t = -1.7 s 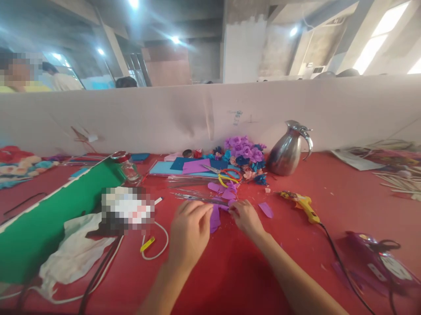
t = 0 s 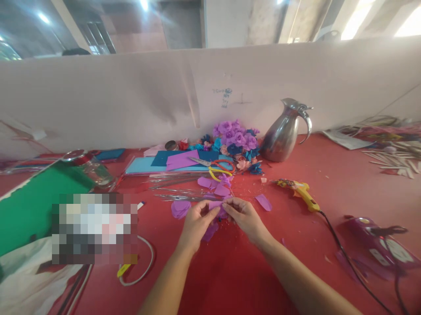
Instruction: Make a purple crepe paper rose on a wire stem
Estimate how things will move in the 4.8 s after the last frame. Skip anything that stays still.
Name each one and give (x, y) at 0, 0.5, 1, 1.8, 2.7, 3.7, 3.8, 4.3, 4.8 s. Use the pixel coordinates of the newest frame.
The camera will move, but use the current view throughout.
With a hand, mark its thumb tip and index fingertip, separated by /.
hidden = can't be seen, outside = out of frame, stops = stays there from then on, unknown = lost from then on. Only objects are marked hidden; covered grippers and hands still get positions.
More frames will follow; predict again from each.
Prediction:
purple crepe paper rose: (225, 181) (225, 181) (225, 181) (225, 181) (225, 181) (233, 182) (233, 183) (224, 177) (216, 191)
purple crepe paper petal: (216, 206) (219, 207) (218, 203) (229, 203) hidden hidden hidden hidden hidden
oblong purple crepe paper petal: (264, 202) (264, 202) (264, 202) (266, 195) (225, 203) hidden hidden hidden hidden
left hand: (221, 207)/(220, 208) (220, 208)/(218, 207) (217, 204)/(218, 204) (209, 209)/(212, 198) (220, 210)/(220, 212) (217, 211)/(220, 203) (218, 211)/(221, 202) (214, 205)/(213, 199) (215, 206)/(219, 203)
right hand: (222, 204)/(220, 208) (220, 209)/(219, 215) (220, 206)/(218, 204) (271, 195)/(268, 197) (232, 204)/(227, 204) (235, 186)/(230, 187) (235, 187)/(231, 188) (228, 186)/(227, 191) (217, 206)/(215, 206)

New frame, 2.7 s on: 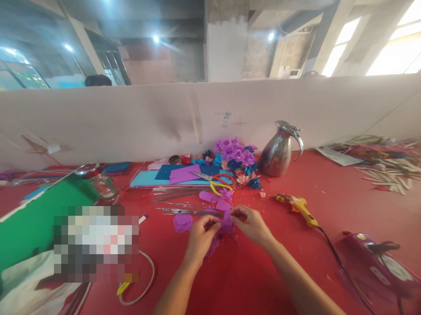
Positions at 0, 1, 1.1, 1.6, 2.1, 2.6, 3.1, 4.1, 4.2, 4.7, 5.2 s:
purple crepe paper rose: (226, 194) (234, 196) (234, 197) (227, 190) (218, 204) (215, 221) (211, 213) (223, 168) hidden hidden hidden
left hand: (223, 223)/(222, 225) (220, 225)/(222, 216) (221, 224)/(224, 216) (217, 218)/(216, 213) (218, 219)/(221, 216) (218, 221)/(222, 220) (219, 221)/(220, 218) (210, 215)/(210, 210) (211, 216)/(211, 207) (215, 217)/(212, 206) (210, 223)/(216, 215)
right hand: (234, 218)/(229, 217) (236, 200)/(232, 201) (236, 201)/(233, 202) (230, 200)/(229, 204) (219, 219)/(217, 219) (224, 221)/(219, 225) (223, 228)/(220, 235) (221, 180)/(217, 177) (218, 197)/(214, 197) (222, 220)/(220, 216) (252, 211)/(248, 211)

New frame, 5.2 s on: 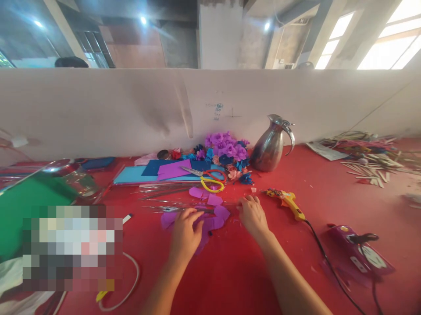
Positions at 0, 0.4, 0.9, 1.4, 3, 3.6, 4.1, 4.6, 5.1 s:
yellow and red handled scissors: (206, 177) (206, 177) (206, 177) (206, 177) (206, 177) (203, 179) (202, 172) (223, 202) (255, 247)
thin wire stem: hidden (218, 207) (210, 206) (209, 206) (207, 212) (169, 200) (159, 201) (209, 202) (235, 206)
left hand: (200, 221)/(205, 213) (199, 219)/(206, 216) (189, 208)/(190, 208) (184, 208)/(186, 207) (197, 211)/(197, 212) (154, 205)/(153, 208) (144, 208)/(145, 211) (191, 209)/(190, 209) (219, 208)/(219, 210)
right hand: (242, 207)/(238, 208) (240, 203)/(237, 205) (228, 205)/(226, 209) (232, 203)/(231, 206) (215, 210)/(212, 210) (216, 186)/(209, 177) (213, 181)/(208, 165) unknown

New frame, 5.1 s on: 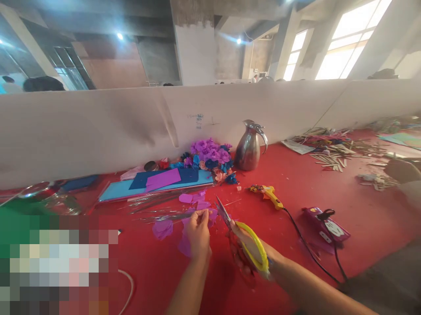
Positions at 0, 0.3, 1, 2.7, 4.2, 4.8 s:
yellow and red handled scissors: (241, 238) (243, 235) (241, 233) (259, 245) (255, 241) (256, 236)
thin wire stem: (222, 206) (223, 206) (224, 208) (227, 214) stops
left hand: (208, 210)/(208, 212) (210, 210)/(210, 212) (212, 211)/(211, 213) (219, 223)/(225, 223) stops
right hand: (231, 219)/(227, 237) (232, 220)/(231, 238) (228, 220)/(230, 238) (246, 231)/(242, 246) (243, 235)/(243, 248) (241, 227)/(239, 243)

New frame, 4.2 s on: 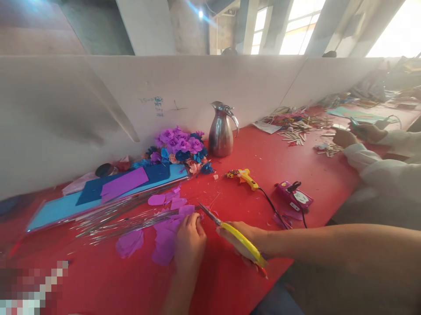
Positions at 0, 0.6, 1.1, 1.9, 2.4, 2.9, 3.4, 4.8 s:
yellow and red handled scissors: (232, 236) (233, 230) (233, 232) (232, 230) (232, 229) (240, 244) (180, 206) (169, 184)
left hand: (196, 220)/(201, 219) (195, 221)/(202, 220) (198, 219)/(204, 218) (198, 219)/(203, 221) (197, 220)/(202, 220) (183, 219)/(188, 215) (127, 244)/(135, 238) (121, 244)/(129, 232)
right hand: (222, 229)/(223, 243) (218, 222)/(218, 239) (216, 220)/(219, 242) (216, 217)/(217, 243) (218, 224)/(228, 242) (222, 239)/(232, 252) (178, 202)/(178, 196) (220, 194)/(218, 198)

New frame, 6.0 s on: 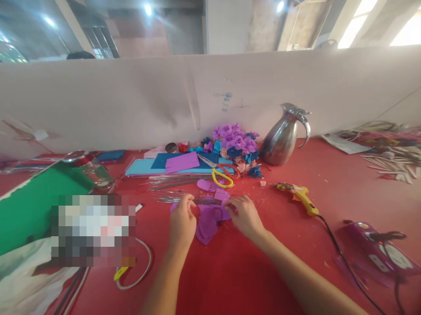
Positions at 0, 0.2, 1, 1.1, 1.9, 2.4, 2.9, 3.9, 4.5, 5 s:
small bunch of purple petals: (224, 213) (223, 211) (234, 201) (232, 202) (225, 196) (226, 198) (230, 202) (221, 207) (216, 214) (210, 213)
rounded stack of purple petals: (175, 208) (175, 208) (175, 208) (175, 208) (175, 208) (175, 208) (175, 208) (206, 205) (199, 214) (197, 217)
left hand: (187, 206)/(195, 199) (193, 206)/(199, 206) (221, 209)/(220, 202) (231, 208)/(228, 202) (226, 205)/(223, 204) (225, 206)/(223, 206) (203, 205)/(205, 205) (198, 203)/(199, 206) (192, 209)/(195, 208) (189, 214)/(195, 212)
right hand: (229, 206)/(226, 207) (227, 205)/(224, 207) (235, 196)/(236, 199) (234, 197)/(235, 200) (226, 203)/(228, 206) (225, 204)/(228, 208) (234, 202)/(233, 204) (229, 209)/(222, 211) (227, 217)/(222, 219) (216, 223)/(213, 223)

